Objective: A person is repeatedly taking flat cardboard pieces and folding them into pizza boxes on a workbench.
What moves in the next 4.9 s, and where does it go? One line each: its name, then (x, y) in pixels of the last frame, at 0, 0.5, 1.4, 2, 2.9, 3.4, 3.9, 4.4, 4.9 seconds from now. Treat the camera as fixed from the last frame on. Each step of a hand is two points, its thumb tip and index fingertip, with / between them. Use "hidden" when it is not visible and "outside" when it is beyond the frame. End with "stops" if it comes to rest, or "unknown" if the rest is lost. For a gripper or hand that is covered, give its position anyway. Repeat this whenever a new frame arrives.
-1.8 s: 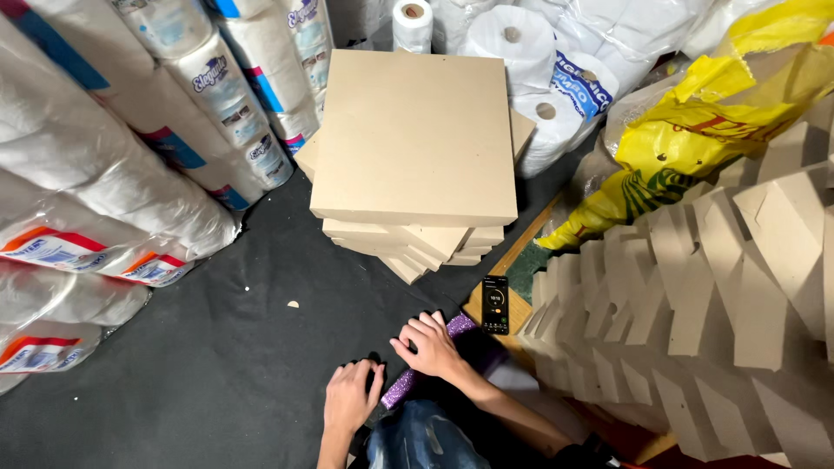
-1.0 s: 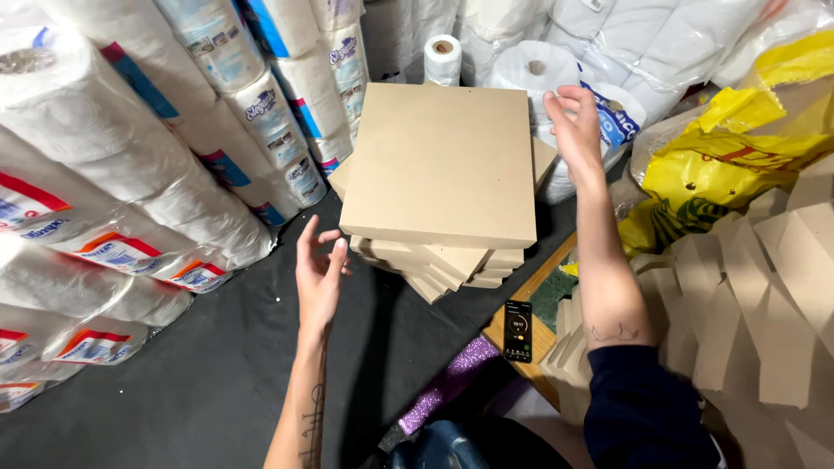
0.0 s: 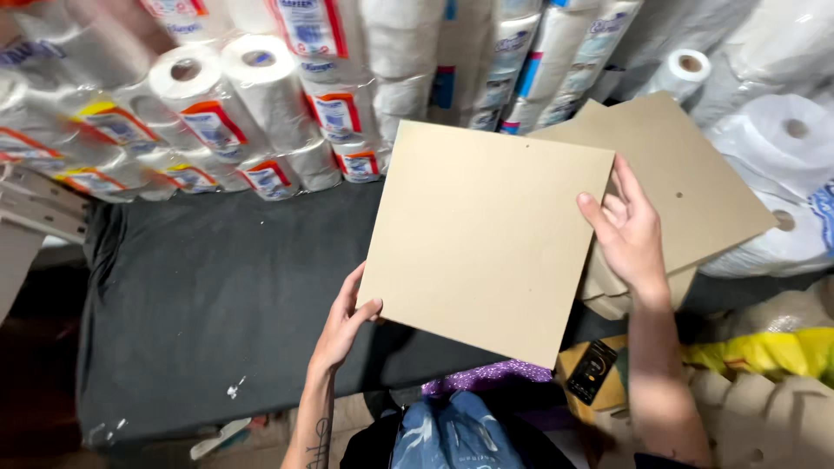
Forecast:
brown cardboard pizza box tray: (482, 241) (379, 306) (372, 290) (379, 296) (374, 279) (351, 268) (351, 268) (365, 270) (368, 263)
left hand: (379, 298)/(369, 263) (306, 357)/(303, 357) (291, 309)/(303, 304) (296, 339)/(298, 331) (366, 352)/(358, 350) (396, 330)/(387, 334) (401, 329)/(393, 336) (354, 355)/(347, 338) (381, 370)/(382, 362)
right hand: (578, 200)/(617, 157) (424, 261)/(435, 243) (437, 286)/(443, 259) (482, 289)/(469, 291) (431, 349)/(433, 344) (413, 336)/(413, 332) (417, 336)/(417, 333) (455, 314)/(454, 313) (381, 372)/(378, 359)

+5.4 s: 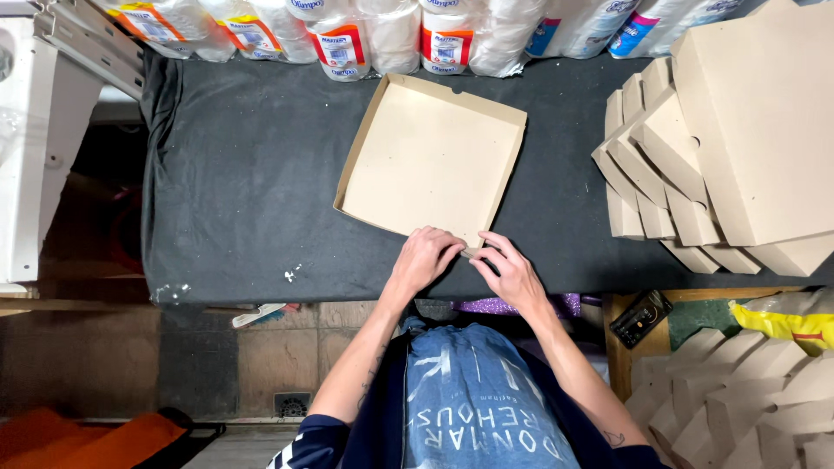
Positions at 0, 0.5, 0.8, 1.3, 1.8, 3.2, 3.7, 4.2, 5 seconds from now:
brown cardboard pizza box tray: (433, 162) (436, 165) (437, 166) (449, 165) (440, 166) (460, 167) (459, 165) (429, 166) (436, 176)
left hand: (464, 247)/(463, 248) (470, 252)/(470, 252) (470, 251)/(468, 251) (388, 262)/(395, 250) (462, 273)/(463, 273) (386, 262)/(396, 250) (440, 268)/(434, 257) (469, 255)/(466, 257) (433, 269)/(438, 255)
right hand: (474, 262)/(477, 258) (480, 261)/(480, 259) (490, 265)/(491, 261) (547, 230)/(549, 225) (461, 281)/(472, 261) (549, 238)/(552, 236) (460, 280)/(459, 269) (475, 266)/(476, 263) (520, 261)/(518, 258)

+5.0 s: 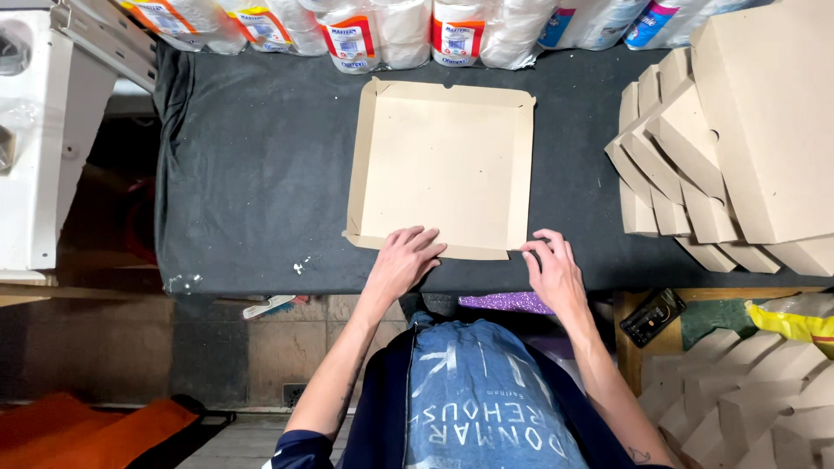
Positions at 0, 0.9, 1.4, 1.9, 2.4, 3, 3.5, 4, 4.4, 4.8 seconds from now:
brown cardboard pizza box tray: (443, 169) (458, 193) (396, 214) (275, 150) (268, 191) stops
left hand: (439, 263)/(444, 249) (410, 263)/(438, 252) (335, 298)/(300, 248) (188, 252)/(178, 245) (198, 265)/(173, 272) (234, 168)/(204, 145) (247, 155)/(218, 140) (365, 217)/(342, 186) (409, 249)/(409, 236) (592, 265)/(595, 258)
right hand: (527, 256)/(525, 253) (538, 229)/(565, 188) (495, 203)/(498, 196) (354, 192)/(361, 161) (321, 230)/(344, 181) (308, 235)/(331, 187) (307, 242)/(331, 187) (373, 232)/(373, 211) (730, 226)/(706, 245) outside

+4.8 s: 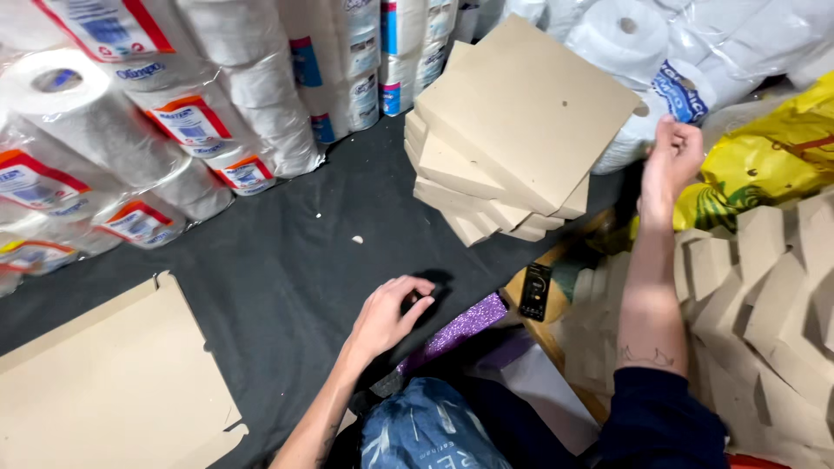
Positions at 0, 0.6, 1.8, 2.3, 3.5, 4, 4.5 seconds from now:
brown cardboard pizza box tray with a dark spot: (532, 108) (518, 120) (333, 308) (309, 267) (306, 281) (310, 280) (313, 273)
left hand: (430, 299)/(431, 291) (504, 192)/(478, 182) (253, 355)/(258, 354) (225, 355)/(210, 320) (382, 316)/(379, 323) (383, 325)/(377, 330) (300, 380)/(280, 366)
right hand: (670, 117)/(666, 130) (624, 91)/(626, 101) (392, 278)/(395, 272) (401, 259)/(391, 248) (397, 316)/(393, 316) (413, 308)/(411, 304) (409, 272)/(404, 269)

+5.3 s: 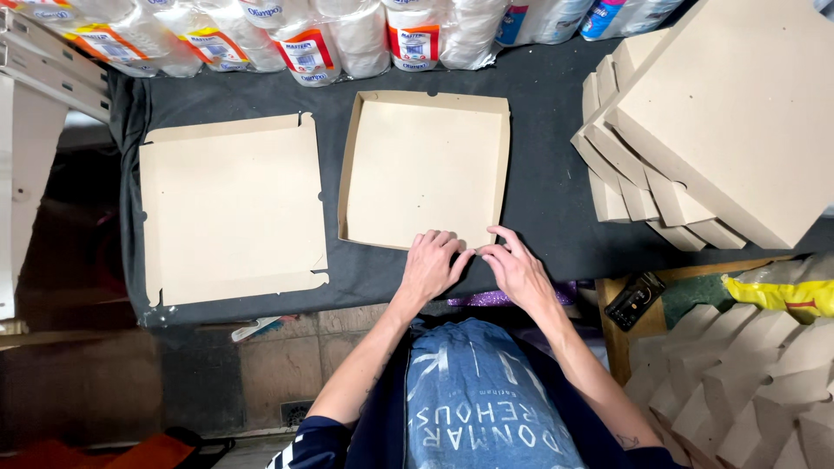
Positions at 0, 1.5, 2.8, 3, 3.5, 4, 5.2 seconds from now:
brown cardboard pizza box tray with a dark spot: (425, 172) (427, 166) (433, 171) (428, 166) (416, 167) (417, 169) (454, 241)
left hand: (474, 254)/(458, 256) (458, 265)/(447, 264) (377, 263)/(376, 249) (412, 264)/(404, 254) (457, 253)/(450, 255) (457, 255)/(449, 258) (345, 308)/(355, 303)
right hand: (486, 256)/(483, 254) (470, 272)/(471, 266) (535, 231)/(532, 221) (488, 254)/(487, 251) (474, 266)/(475, 258) (485, 263)/(487, 262) (509, 204)/(509, 183)

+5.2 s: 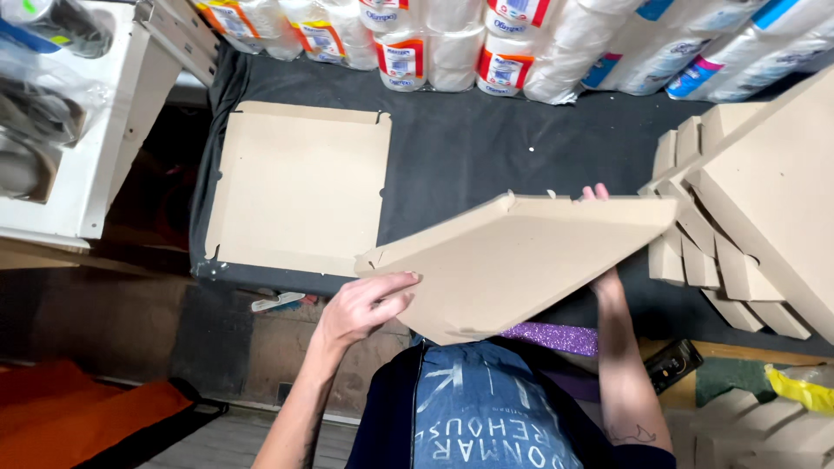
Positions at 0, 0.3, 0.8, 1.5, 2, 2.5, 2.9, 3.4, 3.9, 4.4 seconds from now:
brown cardboard pizza box tray with a dark spot: (508, 261) (431, 216) (327, 168) (310, 189) (311, 188) (308, 189) (304, 189) (305, 178) stops
brown cardboard pizza box tray: (779, 195) (779, 195) (779, 195) (779, 195) (779, 195) (779, 195) (779, 195) (779, 195) (779, 195) outside
left hand: (401, 298)/(413, 295) (341, 283)/(307, 260) (216, 225)/(201, 211) (218, 204)/(207, 202) (214, 206)/(206, 208) (219, 208)/(208, 208) (215, 209)/(208, 211) (352, 225)/(340, 194) (514, 229)/(513, 206) (738, 190)/(686, 179)
right hand: (569, 237)/(573, 217) (526, 240)/(531, 233) (406, 214)/(416, 189) (348, 243)/(376, 197) (342, 243)/(372, 195) (342, 243)/(370, 197) (343, 241)/(369, 198) (381, 267)/(391, 219) (732, 323)/(732, 323) outside

